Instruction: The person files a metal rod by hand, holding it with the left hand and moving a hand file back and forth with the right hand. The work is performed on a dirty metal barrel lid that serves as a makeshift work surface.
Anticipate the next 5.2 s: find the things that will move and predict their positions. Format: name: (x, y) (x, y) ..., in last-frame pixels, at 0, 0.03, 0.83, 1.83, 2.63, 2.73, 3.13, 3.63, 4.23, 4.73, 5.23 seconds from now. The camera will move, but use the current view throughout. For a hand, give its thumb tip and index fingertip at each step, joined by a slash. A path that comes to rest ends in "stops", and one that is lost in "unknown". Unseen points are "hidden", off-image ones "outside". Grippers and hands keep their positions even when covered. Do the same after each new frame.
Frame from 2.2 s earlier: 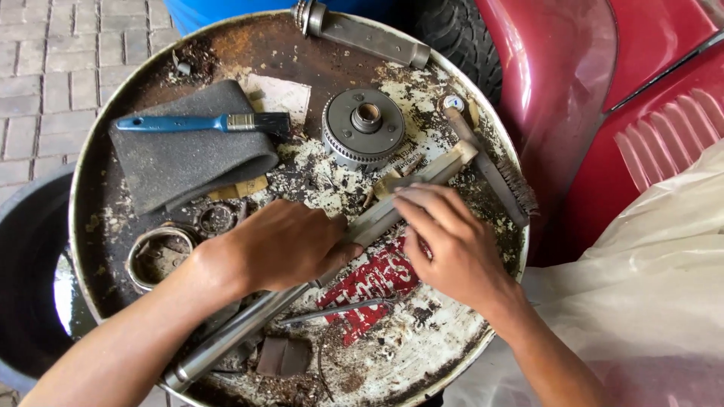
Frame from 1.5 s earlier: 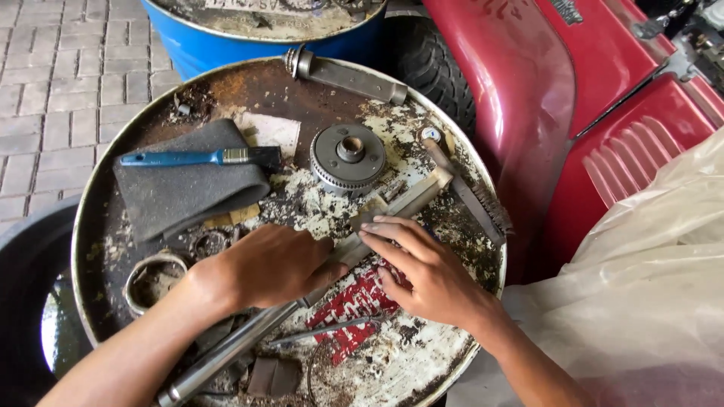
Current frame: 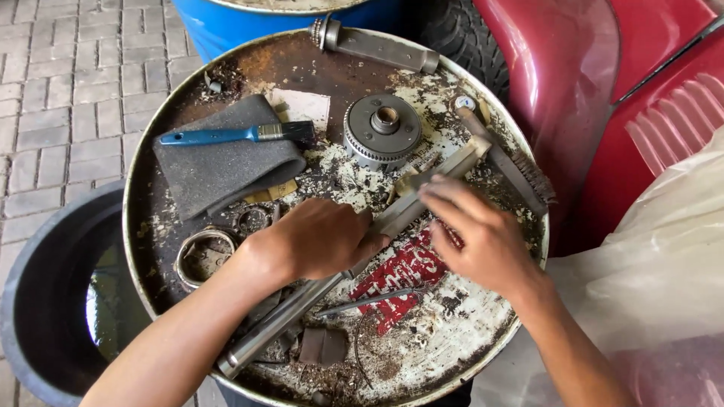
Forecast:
small dark piece of sandpaper: (423, 182) (414, 188) (430, 176) (415, 185) (432, 175) (390, 216) (405, 192) (392, 214) (416, 184) (422, 184) (409, 190)
right hand: (430, 228)/(416, 207) (424, 234)/(411, 213) (441, 215)/(424, 188) (423, 240)/(406, 206) (440, 214)/(425, 193) (412, 255)/(391, 243) (417, 243)/(398, 216) (412, 248)/(389, 238) (431, 233)/(410, 200) (444, 222)/(436, 173) (430, 235)/(409, 197)

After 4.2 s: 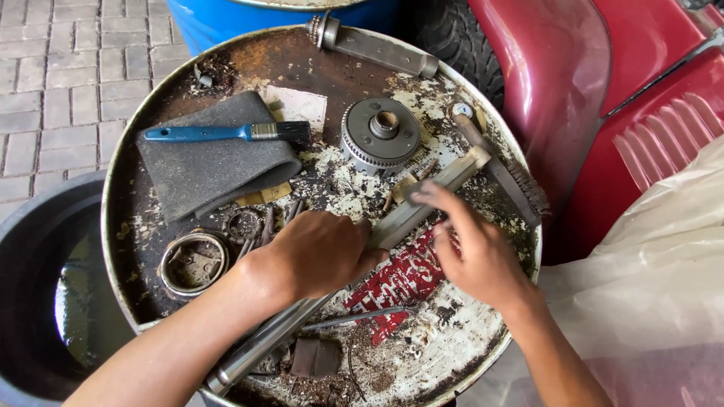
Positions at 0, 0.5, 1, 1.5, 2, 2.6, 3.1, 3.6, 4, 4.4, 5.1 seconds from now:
small dark piece of sandpaper: (416, 193) (423, 193) (410, 199) (392, 214) (387, 224) (410, 195) (414, 195) (429, 184) (401, 211) (396, 213) (426, 187)
right hand: (430, 243)/(410, 209) (443, 232)/(437, 183) (429, 245)/(410, 207) (412, 264)/(390, 219) (431, 257)/(396, 224) (430, 248)/(393, 217) (423, 250)/(388, 224) (433, 243)/(407, 211) (430, 249)/(408, 211) (425, 257)/(401, 223) (435, 238)/(420, 199)

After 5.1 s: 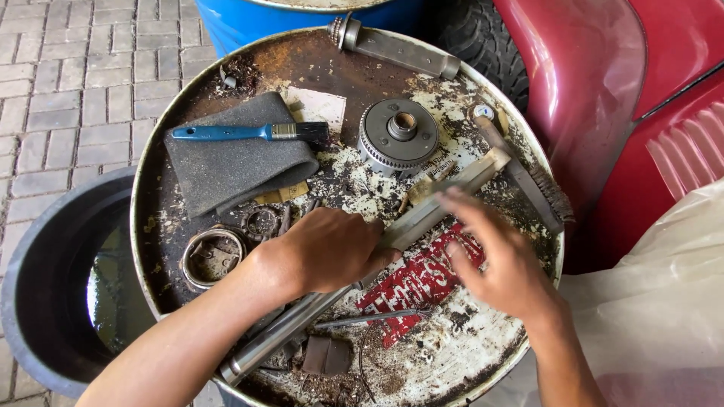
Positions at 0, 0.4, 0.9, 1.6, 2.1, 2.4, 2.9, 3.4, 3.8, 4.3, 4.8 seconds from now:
small dark piece of sandpaper: (442, 192) (452, 190) (448, 191) (404, 228) (409, 222) (417, 215) (430, 212) (414, 214) (438, 196) (422, 209) (419, 212)
left hand: (391, 253)/(368, 247) (398, 257)/(359, 268) (396, 257)/(362, 265) (396, 257)/(356, 271) (398, 257)/(360, 267) (395, 255)/(363, 261) (387, 253)/(365, 246) (388, 256)/(364, 252) (389, 254)/(365, 251) stops
right hand: (449, 244)/(435, 204) (463, 236)/(467, 188) (457, 241)/(466, 186) (422, 289)/(409, 237) (422, 276)/(410, 229) (424, 272)/(412, 227) (420, 229)/(404, 227) (416, 215)/(384, 209) (435, 207)/(425, 205) (417, 216)/(420, 220) (415, 222)/(418, 222)

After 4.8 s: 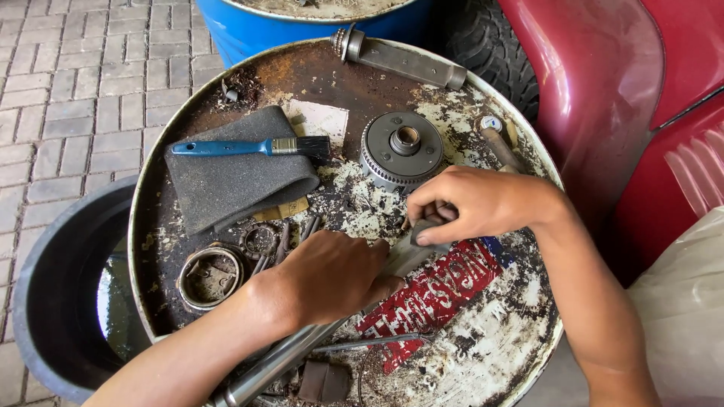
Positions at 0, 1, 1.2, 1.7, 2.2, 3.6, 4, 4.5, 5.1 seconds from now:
small dark piece of sandpaper: (425, 231) (414, 229) (431, 225) (426, 212) (429, 219) (428, 211) (432, 216) (428, 218) (421, 217)
left hand: (395, 277)/(373, 267) (395, 276)/(371, 267) (398, 278)/(372, 271) (397, 279)/(370, 270) (391, 277)/(366, 274) (419, 280)/(368, 278) (401, 287)/(356, 285) (400, 283)/(357, 287) (402, 279)/(361, 284)
right hand: (421, 241)/(424, 241) (406, 242)/(398, 239) (426, 237)/(419, 234) (409, 220)/(400, 219) (420, 230)/(404, 222) (424, 222)/(422, 227) (424, 225)/(410, 224) (420, 228)/(410, 227) (417, 224)/(414, 224)

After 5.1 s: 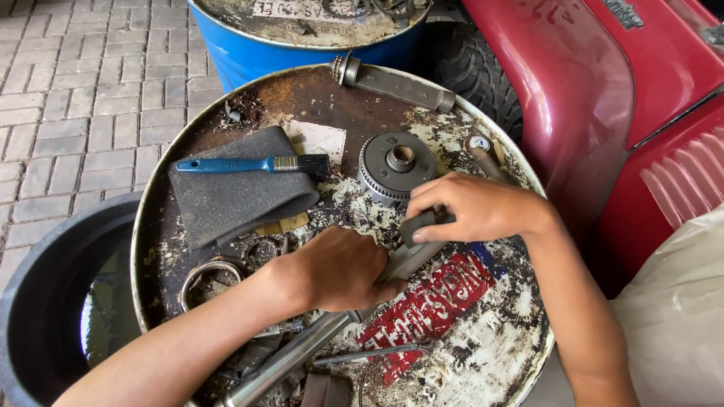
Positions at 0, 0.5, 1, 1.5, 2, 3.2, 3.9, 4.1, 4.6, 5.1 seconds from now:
small dark piece of sandpaper: (417, 228) (422, 233) (421, 229) (429, 230) (436, 223) (415, 235) (423, 229) (410, 236) (420, 236) (424, 233)
right hand: (414, 234)/(411, 235) (412, 242)/(408, 236) (422, 234)/(409, 233) (425, 236)/(420, 236) (426, 235)/(429, 232) (414, 248)/(403, 246) (422, 243)/(405, 233) (409, 252)/(392, 241) (415, 249)/(401, 233) (421, 245)/(410, 235)

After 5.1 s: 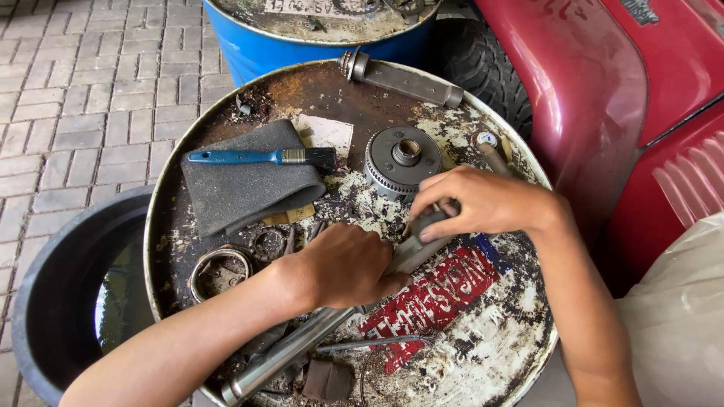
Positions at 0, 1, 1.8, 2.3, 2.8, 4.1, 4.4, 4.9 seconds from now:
right hand: (424, 236)/(414, 227) (414, 244)/(400, 230) (420, 237)/(409, 226) (417, 244)/(403, 235) (422, 245)/(417, 242) (424, 233)/(408, 226) (416, 239)/(400, 232) (435, 238)/(421, 230)

